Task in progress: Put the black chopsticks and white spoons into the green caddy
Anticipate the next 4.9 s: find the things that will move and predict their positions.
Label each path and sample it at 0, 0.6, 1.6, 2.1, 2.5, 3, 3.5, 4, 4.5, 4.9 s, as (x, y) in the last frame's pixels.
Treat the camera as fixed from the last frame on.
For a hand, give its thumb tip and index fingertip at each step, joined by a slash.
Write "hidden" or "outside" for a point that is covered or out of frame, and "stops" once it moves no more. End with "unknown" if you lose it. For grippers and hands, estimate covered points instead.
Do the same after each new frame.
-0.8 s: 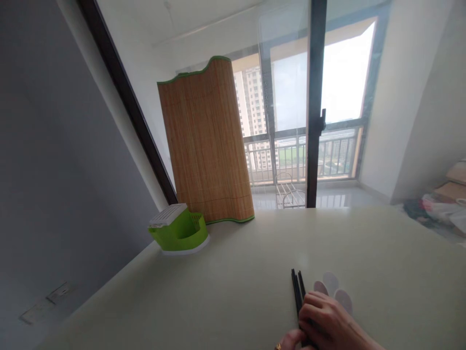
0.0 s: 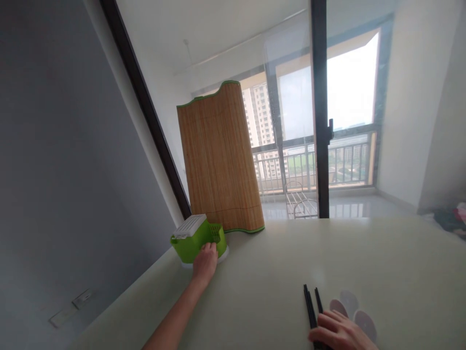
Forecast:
green plastic caddy: (198, 242) (290, 254) (303, 257) stops
pair of black chopsticks: (309, 307) hidden (306, 318) (248, 324) (273, 301) (275, 287) (256, 219) (272, 211) (282, 216) (285, 226)
left hand: (214, 251)/(216, 249) (323, 272)/(325, 269) (306, 332)/(302, 327) (269, 307)/(272, 303) (266, 303)/(272, 304) (275, 285)/(278, 278) (256, 212)/(255, 208) (272, 197)/(271, 195) (285, 221)/(283, 223) (283, 221)/(281, 218)
right hand: (315, 343)/(313, 343) (305, 348)/outside (320, 346)/outside (322, 348)/outside (321, 349)/outside (320, 343)/outside (322, 345)/(321, 349) (318, 339)/(318, 343) (314, 337)/(316, 340) (322, 340)/(320, 343)

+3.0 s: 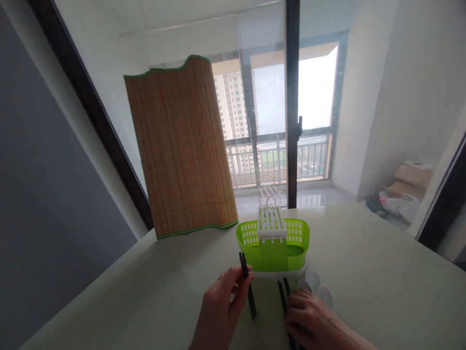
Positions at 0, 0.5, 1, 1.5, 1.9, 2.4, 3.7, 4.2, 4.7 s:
pair of black chopsticks: (248, 284) (228, 215) (245, 205) (255, 210) (258, 220) stops
pair of black chopsticks: (285, 306) (285, 306) (285, 306) (285, 306) (285, 306) (281, 315) (248, 276) (237, 253) (249, 219)
left hand: (248, 282)/(251, 274) (227, 207)/(227, 203) (245, 190)/(244, 189) (258, 215)/(256, 216) (256, 215)/(254, 211) (277, 309)/(272, 311) (244, 264)/(246, 259) (234, 246)/(233, 240) (247, 206)/(247, 204)
right hand: (289, 326)/(290, 331) (290, 326)/(290, 330) (287, 321)/(287, 325) (284, 320)/(285, 322) (290, 321)/(288, 325) (290, 332)/(287, 335) (291, 328)/(292, 334) (292, 327)/(294, 334) (291, 323)/(291, 329)

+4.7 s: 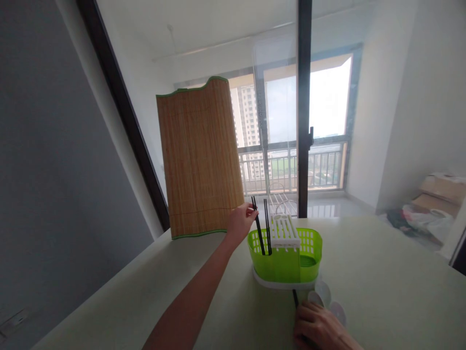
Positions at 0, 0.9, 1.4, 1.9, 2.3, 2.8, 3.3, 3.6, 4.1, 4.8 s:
pair of black chopsticks: (296, 302) (296, 302) (286, 316) (282, 299) (279, 282) (286, 298) (290, 293) (295, 294) (247, 232) (263, 228)
left hand: (257, 212)/(257, 210) (265, 237)/(264, 236) (292, 318)/(283, 315) unknown
right hand: (299, 337)/(299, 343) (300, 338)/(297, 344) (299, 344)/outside (298, 338)/(300, 349) (295, 341)/(288, 322) (295, 337)/(291, 331) (291, 338)/(290, 337) (294, 337)/(292, 339) (299, 330)/(288, 326) (296, 328)/(294, 333)

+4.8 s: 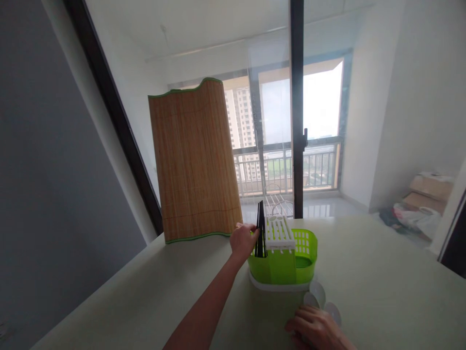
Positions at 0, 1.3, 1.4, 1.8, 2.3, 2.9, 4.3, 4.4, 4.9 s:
white spoon: (311, 302) (310, 319) (308, 320) (297, 317) (242, 234) (253, 236) stops
white spoon: (317, 295) (317, 295) (317, 295) hidden hidden hidden (315, 321) (315, 321) (304, 326)
left hand: (258, 229)/(257, 231) (295, 320)/(298, 303) (300, 325)/(303, 305) (293, 303)/(295, 307) (232, 228)/(232, 226) (248, 229)/(247, 234) (290, 316)/(293, 314) (290, 316)/(294, 314) (296, 308)/(297, 304)
right hand: (293, 332)/(291, 338) (307, 296)/(306, 297) (307, 301)/(303, 296) (312, 314)/(303, 301) (306, 312)/(300, 310) (304, 312)/(298, 312) (312, 291)/(315, 295) (310, 295)/(315, 301) (301, 307)/(307, 317)

